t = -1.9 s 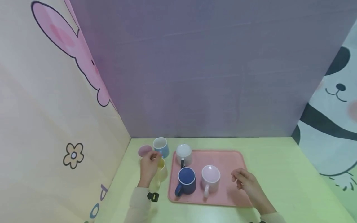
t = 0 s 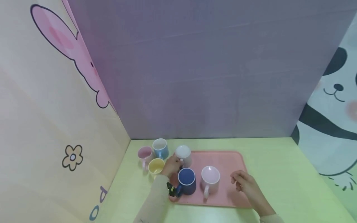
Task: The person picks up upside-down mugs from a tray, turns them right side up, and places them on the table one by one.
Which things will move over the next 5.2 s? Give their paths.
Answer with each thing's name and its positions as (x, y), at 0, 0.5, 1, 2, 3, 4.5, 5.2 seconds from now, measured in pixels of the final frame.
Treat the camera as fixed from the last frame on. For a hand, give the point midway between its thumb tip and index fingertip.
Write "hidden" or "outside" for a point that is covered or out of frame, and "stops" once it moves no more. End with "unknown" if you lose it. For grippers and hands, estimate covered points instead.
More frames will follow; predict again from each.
white mug with black handle: (184, 156) (184, 155) (186, 150) (199, 139) (209, 141) (213, 147) (214, 150)
left hand: (183, 163) (182, 160) (183, 156) (193, 151) (202, 154) (209, 162) (213, 164)
right hand: (232, 175) (233, 175) (233, 174) (229, 173) (222, 168) (228, 161) (225, 163)

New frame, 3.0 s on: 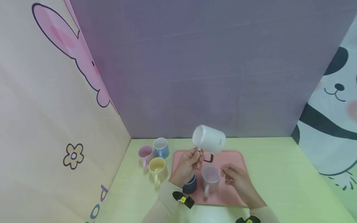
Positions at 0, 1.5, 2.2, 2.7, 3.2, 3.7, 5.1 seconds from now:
white mug with black handle: (209, 140) (213, 146) (214, 149) (217, 151) (220, 151) (238, 150) (256, 150)
left hand: (202, 153) (209, 161) (213, 163) (217, 165) (217, 165) (197, 161) (180, 180)
right hand: (222, 168) (228, 160) (225, 162) (224, 163) (228, 163) (239, 161) (256, 155)

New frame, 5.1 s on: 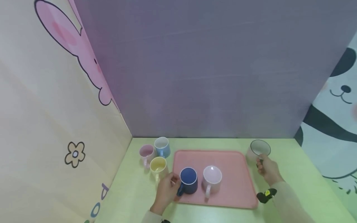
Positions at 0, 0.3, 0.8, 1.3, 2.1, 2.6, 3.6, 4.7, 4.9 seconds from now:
dark blue mug: (189, 181) (189, 181) (189, 181) (189, 181) (189, 181) (189, 181) (189, 179) (192, 168) (192, 162)
left hand: (181, 180) (181, 183) (182, 187) (183, 188) (184, 189) (184, 190) (184, 190) (186, 178) (186, 174)
right hand: (258, 156) (259, 156) (260, 154) (261, 153) (260, 152) (260, 151) (260, 151) (269, 150) (265, 150)

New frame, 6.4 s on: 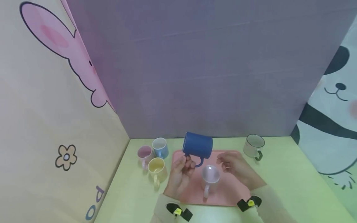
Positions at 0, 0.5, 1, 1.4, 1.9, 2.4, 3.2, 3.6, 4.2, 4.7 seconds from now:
dark blue mug: (198, 146) (201, 146) (201, 146) (203, 147) (203, 148) (204, 149) (204, 151) (206, 152) (213, 153) (222, 154)
left hand: (188, 157) (191, 157) (191, 157) (193, 158) (197, 161) (201, 163) (205, 165) (206, 167) (202, 167) (200, 168)
right hand: (219, 156) (214, 154) (212, 156) (213, 158) (215, 157) (215, 158) (214, 159) (214, 158) (219, 159) (228, 159)

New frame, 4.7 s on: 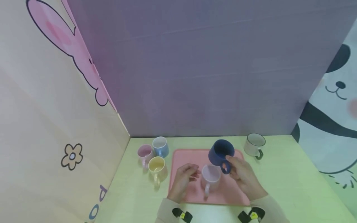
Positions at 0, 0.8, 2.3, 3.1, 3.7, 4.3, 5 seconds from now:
dark blue mug: (221, 154) (245, 156) (269, 170) (273, 165) (273, 161) (272, 159) (272, 158)
left hand: (199, 167) (197, 171) (198, 175) (204, 185) (209, 188) stops
right hand: (227, 158) (248, 160) (274, 173) (277, 167) (277, 163) (276, 159) (278, 159)

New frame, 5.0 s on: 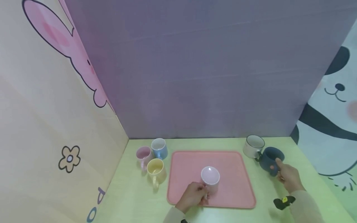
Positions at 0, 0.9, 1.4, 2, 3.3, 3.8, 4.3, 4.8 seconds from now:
large pale pink mug: (210, 180) (209, 178) (208, 174) (212, 167) (209, 154) stops
left hand: (209, 192) (206, 187) (206, 181) (204, 177) (202, 165) (202, 165) (203, 166) (207, 168)
right hand: (277, 161) (278, 166) (273, 167) (262, 165) (226, 165) (224, 162) stops

